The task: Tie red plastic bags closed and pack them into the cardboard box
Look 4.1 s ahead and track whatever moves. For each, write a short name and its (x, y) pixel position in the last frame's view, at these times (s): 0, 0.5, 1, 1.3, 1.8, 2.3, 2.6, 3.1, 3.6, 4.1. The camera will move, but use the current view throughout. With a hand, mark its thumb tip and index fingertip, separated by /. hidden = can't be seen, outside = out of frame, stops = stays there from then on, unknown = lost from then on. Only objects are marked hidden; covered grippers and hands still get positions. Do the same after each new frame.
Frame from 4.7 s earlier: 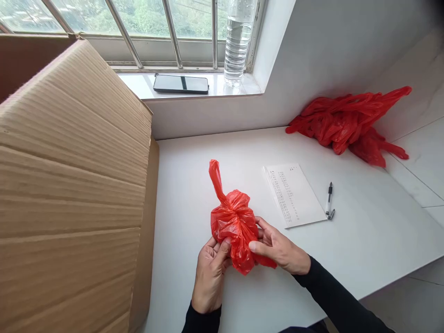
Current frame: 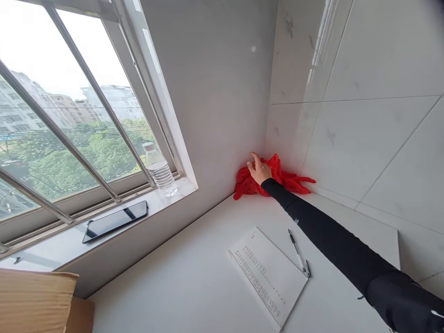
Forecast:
knotted red plastic bag with loop handles: hidden (242, 172) (219, 267) outside outside outside outside outside outside outside
right hand: (249, 165)/(253, 158) (242, 165)/(244, 164) (235, 267)/(232, 271) (240, 309)/(237, 300) outside/(224, 312) (237, 327)/(232, 322) outside outside/(233, 322) outside outside

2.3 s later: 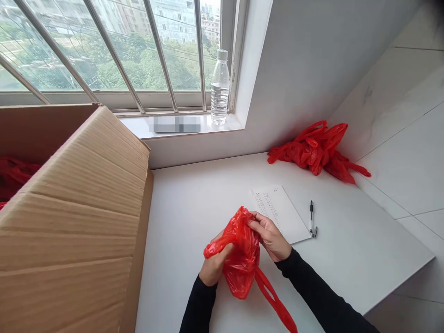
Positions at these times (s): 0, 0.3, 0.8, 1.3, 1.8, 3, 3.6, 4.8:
knotted red plastic bag with loop handles: (241, 252) (237, 249) (238, 247) (235, 245) (234, 245) (242, 247) (239, 249) (239, 250)
left hand: (235, 241)/(236, 233) (232, 237)/(233, 231) (231, 237)/(236, 230) (229, 233)/(234, 232) (227, 230)/(232, 226) (232, 237)/(242, 232) (226, 231)/(237, 230) (237, 238)/(238, 231)
right hand: (250, 218)/(244, 216) (248, 226)/(242, 222) (247, 228)/(244, 217) (241, 237)/(241, 225) (243, 232)/(240, 230) (249, 224)/(247, 223) (248, 224)/(245, 223) (247, 228)/(249, 236)

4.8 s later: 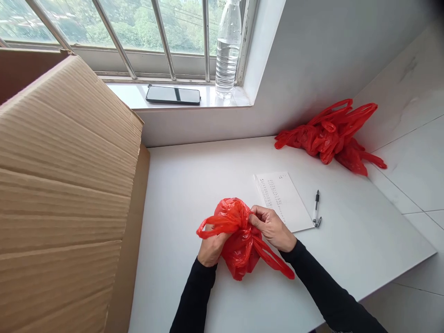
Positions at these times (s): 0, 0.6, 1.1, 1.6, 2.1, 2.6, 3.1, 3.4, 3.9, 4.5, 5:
knotted red plastic bag with loop handles: (238, 237) (232, 237) (231, 236) (237, 236) (237, 223) (238, 229) (238, 228) (241, 229) (238, 226) (237, 222) (237, 216)
left hand: (237, 225)/(237, 217) (236, 218)/(237, 219) (221, 215)/(229, 220) (226, 215)/(234, 220) (235, 220)/(239, 215) (233, 220)/(235, 221) (230, 216)/(237, 217) (241, 225)/(241, 222) (228, 215)/(236, 215) (231, 217)/(234, 209) (242, 232)/(238, 209)
right hand: (248, 215)/(249, 224) (235, 243)/(231, 245) (256, 252)/(244, 259) (245, 220)/(242, 218) (251, 212)/(247, 200) (244, 227)/(242, 199) (247, 217)/(242, 198) (251, 210)/(247, 199) (244, 217)/(246, 198) (247, 216)/(250, 195) (253, 216)/(253, 196)

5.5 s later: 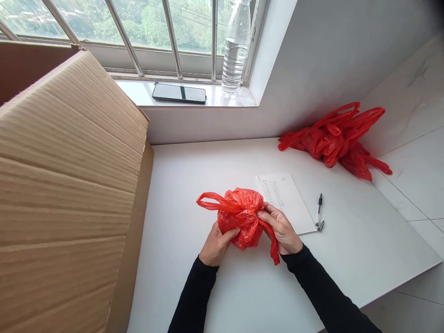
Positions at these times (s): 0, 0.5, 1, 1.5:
left hand: (241, 228)/(241, 216) (242, 226)/(235, 210) (233, 216)/(229, 203) (237, 221)/(229, 204)
right hand: (257, 211)/(253, 204) (254, 218)/(252, 206) stops

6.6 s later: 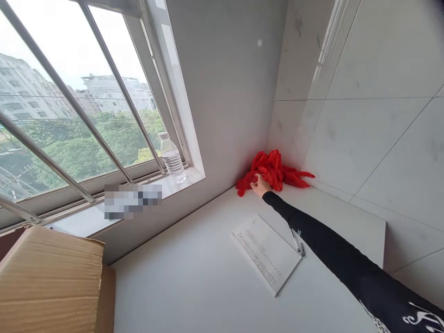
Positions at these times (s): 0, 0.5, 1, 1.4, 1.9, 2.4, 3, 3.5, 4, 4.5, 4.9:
knotted red plastic bag with one long handle: (249, 180) (249, 184) outside outside outside outside outside outside outside outside outside
right hand: (250, 183)/(252, 180) (253, 178)/(254, 178) (265, 304)/(259, 306) (250, 307)/(241, 309) (251, 317)/(252, 315) (252, 318)/(253, 316) (251, 307)/(248, 316) (252, 319)/(246, 319) (253, 317)/(254, 326) (259, 328)/(251, 332) (259, 327)/(248, 326)

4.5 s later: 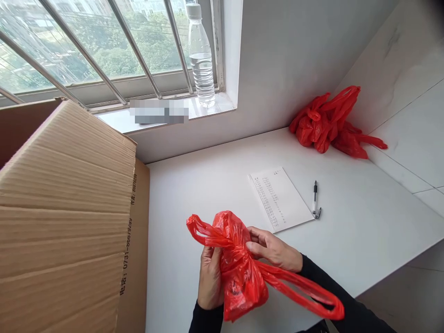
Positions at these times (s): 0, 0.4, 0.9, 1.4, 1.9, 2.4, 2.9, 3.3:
knotted red plastic bag with one long handle: (237, 263) (238, 256) (242, 260) (246, 272) (250, 268) (252, 264) (240, 252) (233, 256)
left hand: (223, 241)/(222, 229) (232, 245)/(230, 237) (238, 248)/(238, 244) (246, 249)/(243, 245) (246, 248)/(246, 247) (248, 251)/(247, 245) (237, 246)/(241, 244) (233, 249)/(235, 243)
right hand: (247, 242)/(239, 241) (248, 242)/(238, 236) (248, 235)/(242, 230) (247, 230)/(239, 229) (250, 220)/(249, 236) (249, 225)/(241, 220) (249, 234)/(246, 234) (246, 254)/(234, 241)

